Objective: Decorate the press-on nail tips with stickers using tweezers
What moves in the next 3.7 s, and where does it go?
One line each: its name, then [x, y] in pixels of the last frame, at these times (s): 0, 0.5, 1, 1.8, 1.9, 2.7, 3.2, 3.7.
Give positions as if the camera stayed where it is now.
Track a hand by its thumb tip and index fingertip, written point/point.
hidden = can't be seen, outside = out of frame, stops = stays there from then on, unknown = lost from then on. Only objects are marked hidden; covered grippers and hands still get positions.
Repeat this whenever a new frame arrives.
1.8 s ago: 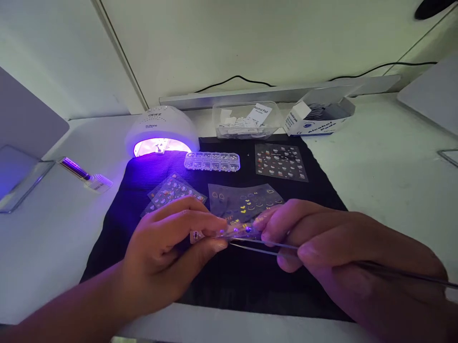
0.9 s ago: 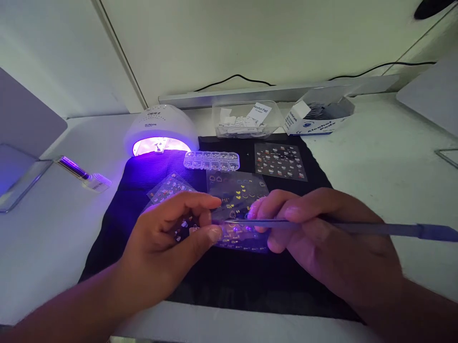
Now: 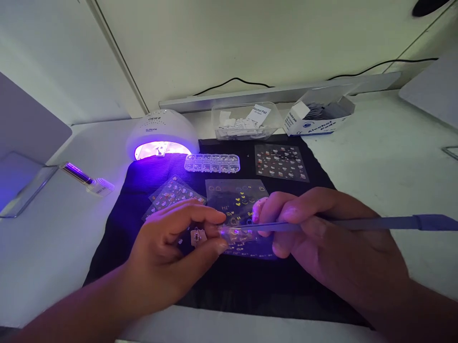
long purple tweezers: [342, 225] [333, 222] [339, 220] [379, 233] [383, 235] [394, 277] [346, 270] hidden
clear sticker sheet with yellow hearts and doodles: [238, 218] [237, 218] [237, 214] [243, 218] [240, 219] [240, 233] [229, 225] [216, 215]
left hand: [224, 238]/[227, 226] [224, 234]/[229, 223] [218, 232]/[223, 221] [212, 228]/[205, 193] [218, 234]/[213, 196] [226, 238]/[234, 215] [223, 237]/[231, 206] [211, 212]/[205, 199]
right hand: [290, 218]/[298, 219] [287, 215]/[290, 217] [314, 210]/[319, 221] [398, 221]/[325, 231] [419, 230]/[328, 237] unknown

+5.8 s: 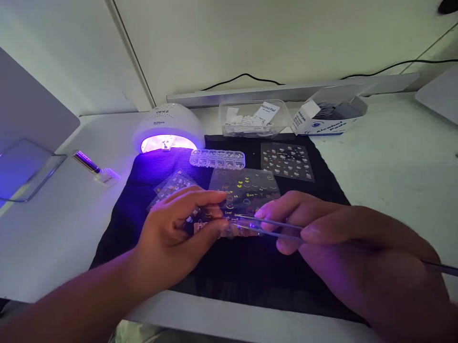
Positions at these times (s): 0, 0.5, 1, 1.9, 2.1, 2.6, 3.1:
long purple tweezers: [347, 243] [339, 249] [336, 247] [321, 259] [320, 261] [310, 259] [309, 259]
left hand: [227, 219]/[231, 197] [225, 221]/[231, 214] [224, 221]/[232, 216] stops
right hand: [361, 263]/[316, 247] [352, 262]/[319, 253] [343, 254]/[310, 254] [333, 282]/[296, 273] [330, 278]/[294, 262] [305, 281]/[296, 270] [305, 280]/[283, 270]

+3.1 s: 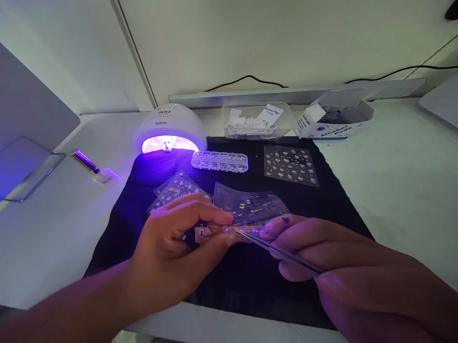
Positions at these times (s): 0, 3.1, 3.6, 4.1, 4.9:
long purple tweezers: [321, 274] hidden hidden [324, 236] [314, 248]
clear sticker sheet with yellow hearts and doodles: [249, 212] [200, 180] stops
left hand: [236, 229]/[238, 228] [223, 257]/[217, 250] [227, 255]/[212, 257] [208, 257]/[213, 255] [212, 257]/[219, 259]

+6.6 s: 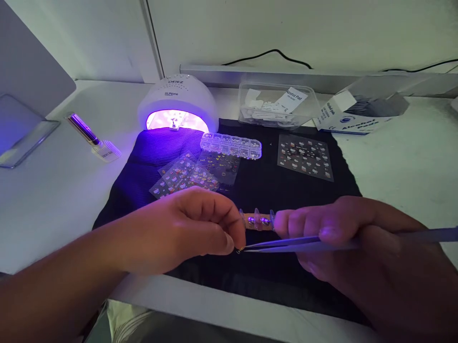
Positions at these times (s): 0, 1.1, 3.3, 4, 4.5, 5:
long purple tweezers: [347, 242] hidden [391, 247] [386, 244] [385, 242] [386, 247]
left hand: [236, 247]/[240, 251] [224, 220]/[230, 210] [272, 230]/[265, 226] [270, 225]/[267, 226] [271, 227]/[267, 221] [273, 227]/[268, 222]

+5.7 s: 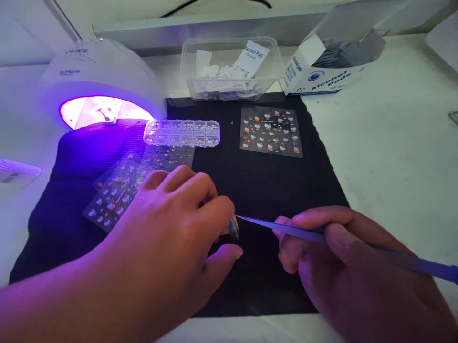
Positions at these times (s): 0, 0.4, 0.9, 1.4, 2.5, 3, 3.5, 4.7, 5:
long purple tweezers: [348, 245] [349, 245] [363, 238] [443, 256] [287, 259] [286, 259] [287, 257] [295, 259] [338, 265]
left hand: [226, 228]/[221, 233] [225, 229]/[225, 238] [223, 224]/[230, 237] [223, 202]/[232, 212] [225, 213]/[231, 222] [223, 215]/[230, 225] [223, 215]/[233, 221] [218, 214]/[230, 218] [209, 196]/[225, 200]
right hand: [320, 206]/[301, 226] [321, 208]/[297, 226] [346, 208]/[328, 223] [423, 305]/[345, 260] [259, 263]/[258, 282] [260, 262]/[259, 281] [259, 262]/[260, 282] [259, 263]/[262, 288] [282, 264]/[301, 303]

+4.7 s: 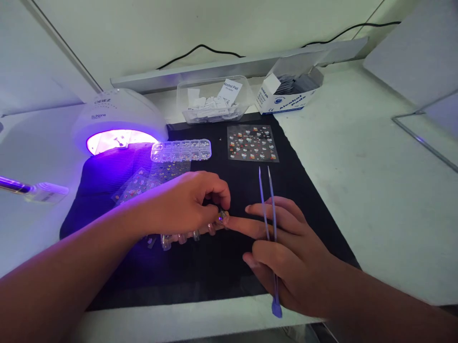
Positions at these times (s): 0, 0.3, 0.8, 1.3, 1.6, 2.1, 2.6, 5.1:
long purple tweezers: [272, 238] [297, 235] [325, 220] hidden [285, 142] [275, 152] hidden [267, 255]
clear sticker sheet with yellow hearts and doodles: [170, 170] [170, 170] [170, 170] [170, 170] [170, 170] [172, 171] [141, 168] [181, 194]
left hand: [213, 211]/[222, 213] [205, 197]/[217, 199] [138, 176]/[141, 179] [174, 177]/[147, 148] [177, 178]/[158, 150] [176, 174]/[170, 147] [159, 191]/[137, 164] [171, 229]/[171, 220]
right hand: [248, 247]/[250, 262] [262, 242]/[275, 265] unknown

